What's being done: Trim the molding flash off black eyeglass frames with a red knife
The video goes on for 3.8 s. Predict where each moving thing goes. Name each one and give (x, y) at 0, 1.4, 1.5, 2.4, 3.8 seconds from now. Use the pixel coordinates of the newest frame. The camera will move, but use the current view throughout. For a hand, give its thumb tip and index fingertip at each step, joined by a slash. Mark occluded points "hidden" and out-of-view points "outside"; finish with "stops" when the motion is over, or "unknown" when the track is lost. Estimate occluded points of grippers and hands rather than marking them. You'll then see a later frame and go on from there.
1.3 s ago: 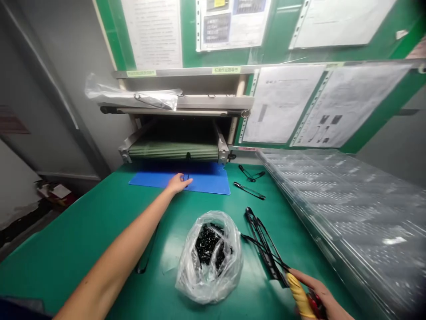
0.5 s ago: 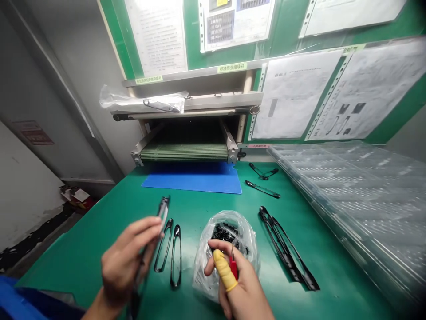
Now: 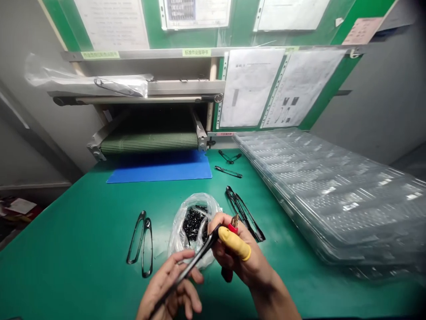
red utility knife: (232, 228) (217, 291) (215, 286) (222, 294) (216, 290)
black eyeglass frame: (188, 268) outside (126, 318) (135, 295) hidden
right hand: (215, 229)/(212, 235) (199, 316)/(218, 296) (200, 306)/(217, 294) outside (187, 304)/(195, 310)

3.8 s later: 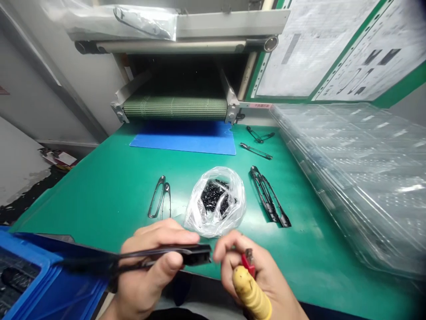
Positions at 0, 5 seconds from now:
red utility knife: (248, 263) (329, 235)
bunch of black eyeglass frames: (269, 196) (267, 181)
right hand: (218, 271)/(219, 273) (270, 193)/(276, 191)

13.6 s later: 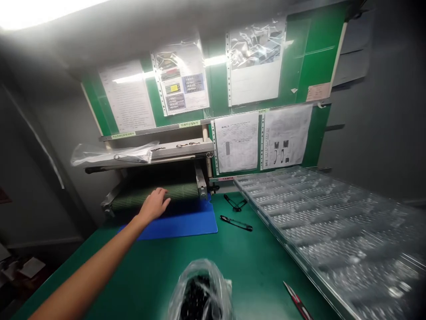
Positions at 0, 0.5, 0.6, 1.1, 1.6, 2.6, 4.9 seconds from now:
red utility knife: (298, 302) (298, 302) (298, 302) (296, 291) outside outside outside
left hand: (171, 199)/(169, 193) (177, 176)/(174, 176) (175, 182)/(172, 182) outside unknown

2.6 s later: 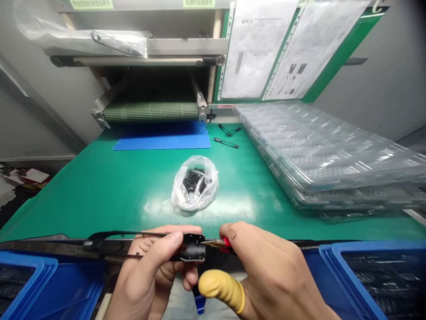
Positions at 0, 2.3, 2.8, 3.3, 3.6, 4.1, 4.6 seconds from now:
red utility knife: (224, 243) (208, 258) (204, 270) (211, 285) (231, 246) (216, 275) (209, 288)
black eyeglass frame: (146, 245) hidden hidden hidden (176, 234) (176, 253) (191, 252)
right hand: (206, 280)/(221, 244) (204, 273)/(224, 266) (210, 279)/(220, 278) (217, 273)/(231, 293) (211, 252)/(219, 240) (211, 302)/(207, 276) (205, 291)/(215, 295)

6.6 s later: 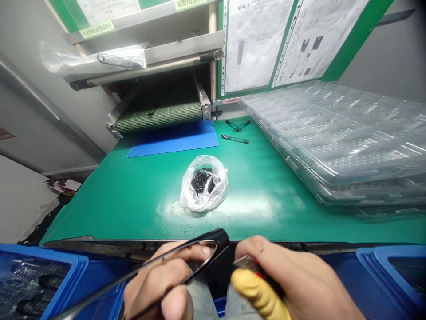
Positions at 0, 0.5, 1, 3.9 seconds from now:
red utility knife: (252, 268) (227, 252) (212, 241) (257, 208)
black eyeglass frame: hidden (177, 273) (161, 261) (260, 179)
black eyeglass frame: (152, 110) (152, 110) (152, 110) (262, 260)

